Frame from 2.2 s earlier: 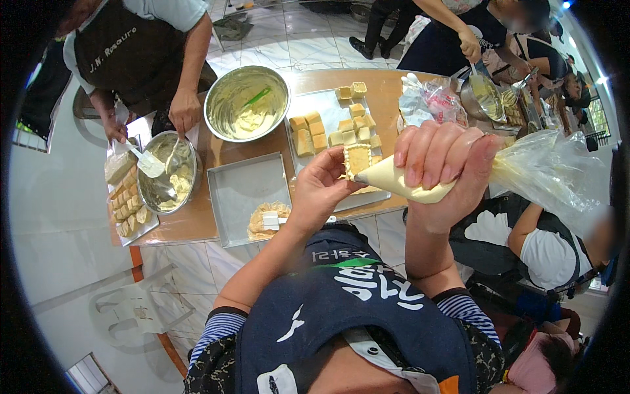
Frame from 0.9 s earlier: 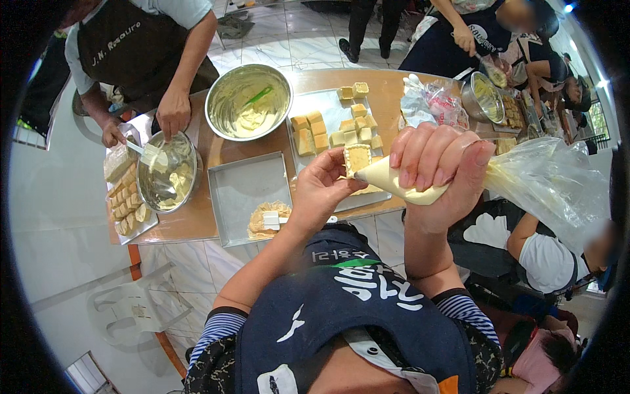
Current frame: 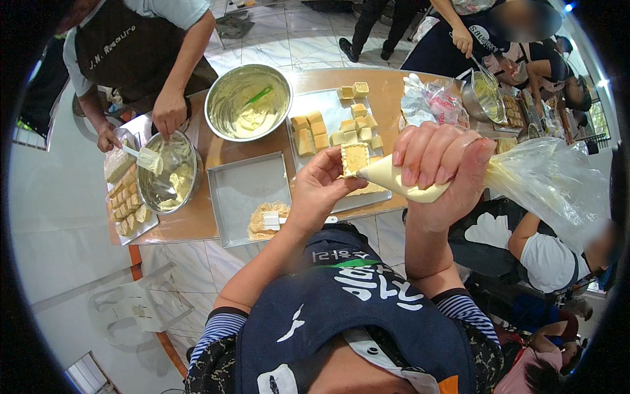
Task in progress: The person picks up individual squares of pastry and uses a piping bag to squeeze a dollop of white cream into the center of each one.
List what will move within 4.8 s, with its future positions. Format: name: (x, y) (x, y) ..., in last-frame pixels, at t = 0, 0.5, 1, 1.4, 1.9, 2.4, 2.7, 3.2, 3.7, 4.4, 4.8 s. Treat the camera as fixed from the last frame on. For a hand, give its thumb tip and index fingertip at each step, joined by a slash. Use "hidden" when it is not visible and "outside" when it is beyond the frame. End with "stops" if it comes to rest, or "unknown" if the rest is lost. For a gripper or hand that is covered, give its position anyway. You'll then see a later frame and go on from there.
piping bag of cream: (443, 175) (449, 179) (446, 179) (447, 173) (448, 169) (454, 167) (468, 165) (461, 165) (457, 166) (456, 138) (469, 146)
small yellow cake square: (356, 161) (356, 161) (357, 161) (355, 158) (353, 154) (353, 153) (352, 152) (355, 152) (356, 152) (352, 148) (338, 108)
right hand: (492, 145)/(445, 184) (502, 149)/(455, 184) (500, 149)/(450, 186) (501, 144)/(453, 180) (500, 140)/(454, 175) (504, 140)/(460, 169) (519, 140)/(476, 168) (511, 138)/(469, 165) (505, 140)/(462, 169) (498, 109)/(475, 137) (497, 121)/(483, 146)

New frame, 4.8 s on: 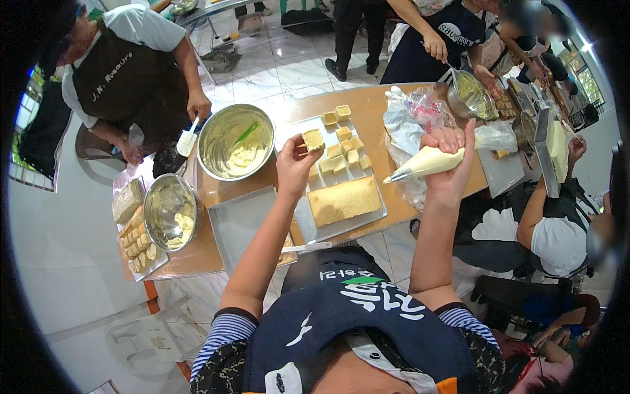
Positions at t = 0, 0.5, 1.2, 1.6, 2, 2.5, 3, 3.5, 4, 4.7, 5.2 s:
piping bag of cream: (448, 154) (465, 158) (462, 150) (458, 150) (454, 150) (454, 154) (457, 163) (459, 165) (462, 166) (451, 138) (450, 155)
small yellow cake square: (313, 140) (315, 120) stops
small yellow cake square: (334, 151) (334, 151) (334, 151) (334, 151) (334, 151) (334, 151) (333, 151) (329, 151) (329, 145) (353, 165) (360, 182)
left hand: (320, 151)/(311, 136) (315, 130)/(304, 120) (311, 136)/(302, 123) (312, 138)/(304, 121) (302, 138)/(295, 122) (291, 161)/(287, 146) (333, 155)/(330, 144) (325, 149)/(323, 141) (329, 148)/(324, 134) (357, 182)/(355, 154) (360, 195)/(361, 165)
right hand: (474, 121)/(462, 150) (488, 131)/(477, 154) (483, 125)/(475, 145) unknown

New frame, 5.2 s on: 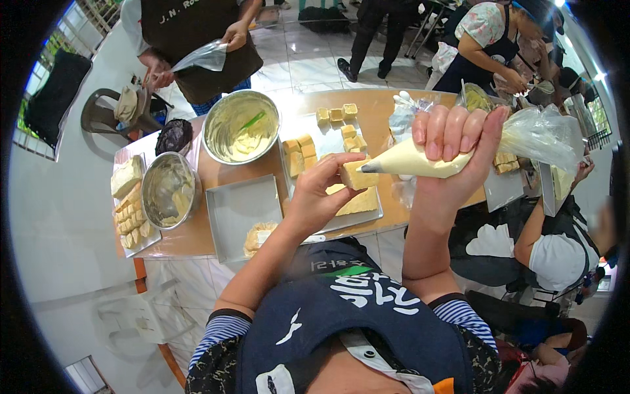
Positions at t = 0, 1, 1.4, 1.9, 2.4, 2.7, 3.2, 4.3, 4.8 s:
right hand: (505, 114)/(469, 151) (503, 112)/(460, 154) (507, 113)/(466, 155) (511, 116)/(471, 157) (512, 118)/(473, 158) (512, 118)/(473, 157) (514, 118)/(475, 159) (520, 114)/(484, 152) (522, 118)/(485, 157)

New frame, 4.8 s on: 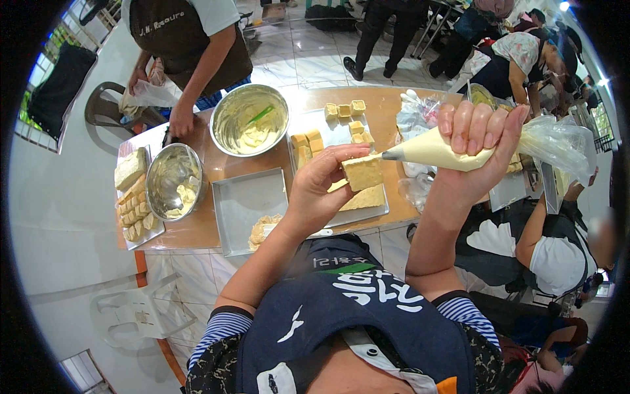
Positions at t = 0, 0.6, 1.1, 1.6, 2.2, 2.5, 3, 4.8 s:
piping bag of cream: (472, 147) (472, 152) (471, 153) (471, 158) (472, 166) (471, 169) (465, 173) (453, 175)
small yellow cake square: (362, 172) (359, 169) (356, 166) (352, 162) (353, 161) (354, 162) (355, 164) (356, 176)
left hand: (366, 187)/(366, 152) (363, 186)/(362, 150) (361, 183)/(358, 146) (359, 179)/(354, 143) (360, 179)/(355, 143) (360, 181)/(356, 145) (361, 183)/(356, 145) (360, 191)/(360, 156)
right hand: (527, 115)/(493, 150) (528, 120)/(493, 155) (528, 120)/(492, 156) (528, 125)/(493, 160) (532, 133)/(494, 168) (529, 136)/(492, 171) (523, 135)/(483, 174) (518, 135)/(472, 178)

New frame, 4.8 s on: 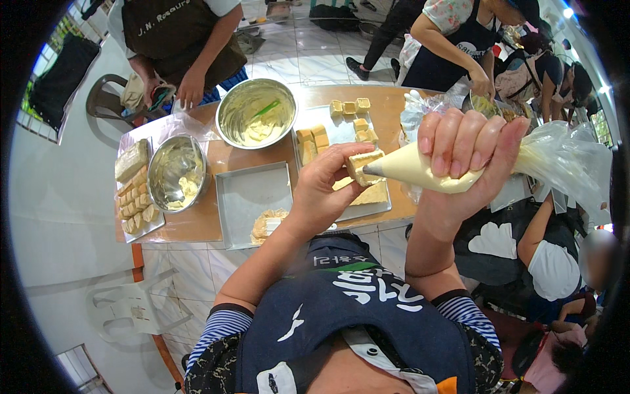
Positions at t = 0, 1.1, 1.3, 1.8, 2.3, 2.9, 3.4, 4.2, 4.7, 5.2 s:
piping bag of cream: (465, 164) (468, 162) (465, 161) (465, 135) (481, 163) (485, 166) (481, 158) (470, 148) (467, 141) (460, 111)
small yellow cake square: (365, 168) (368, 171) (366, 170) (336, 145) (339, 126) (315, 114) (311, 115) (314, 116) (317, 110) (371, 126)
left hand: (369, 183)/(370, 149) (371, 185)/(372, 151) (370, 184)/(371, 150) (342, 160)/(339, 138) (340, 134)/(334, 121) (316, 120)/(312, 111) (312, 121)/(310, 110) (318, 125)/(315, 111) (320, 118)/(314, 108) (373, 139)/(368, 121)
right hand: (524, 128)/(482, 168) (529, 128)/(485, 165) (528, 127)/(485, 165) (495, 109)/(481, 135) (507, 144)/(494, 164) (508, 149)/(497, 164) (503, 140)/(493, 156) (492, 126)/(483, 144) (489, 118)/(480, 138) (487, 86)/(470, 109)

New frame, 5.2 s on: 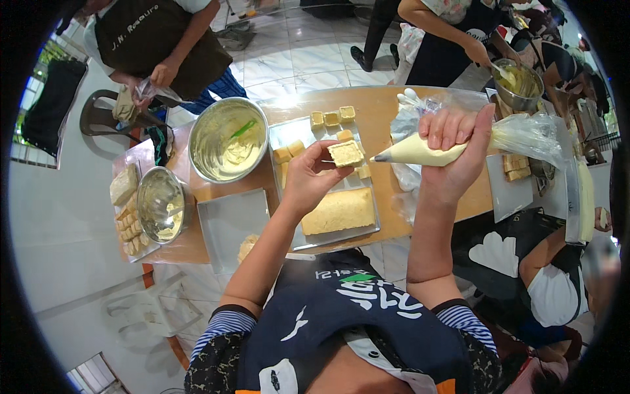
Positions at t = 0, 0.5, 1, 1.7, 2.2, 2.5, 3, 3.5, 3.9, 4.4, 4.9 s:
piping bag of cream: (452, 147) (453, 166) (449, 172) (472, 163) (486, 182) (490, 182) (487, 178) (479, 174) (478, 174) (478, 178) (481, 180)
small yellow cake square: (345, 154) (348, 164) (342, 167) (311, 134) (303, 120) stops
left hand: (349, 169)/(343, 146) (350, 181)/(345, 153) (344, 183)/(338, 155) (319, 147)/(308, 128) (305, 126)/(298, 117) (297, 128)/(294, 118) (303, 131)/(298, 116) (299, 137)/(287, 116) (299, 135)/(287, 113) (297, 133)/(303, 101) (305, 124)/(285, 93)
right hand: (493, 111)/(466, 145) (506, 127)/(469, 165) (507, 133)/(465, 171) (520, 136)/(491, 163) (525, 162)/(502, 185) (524, 161)/(505, 183) (520, 155)/(500, 178) (514, 150)/(494, 173) (512, 150)/(492, 175) (512, 154)/(492, 178) (513, 157)/(494, 179)

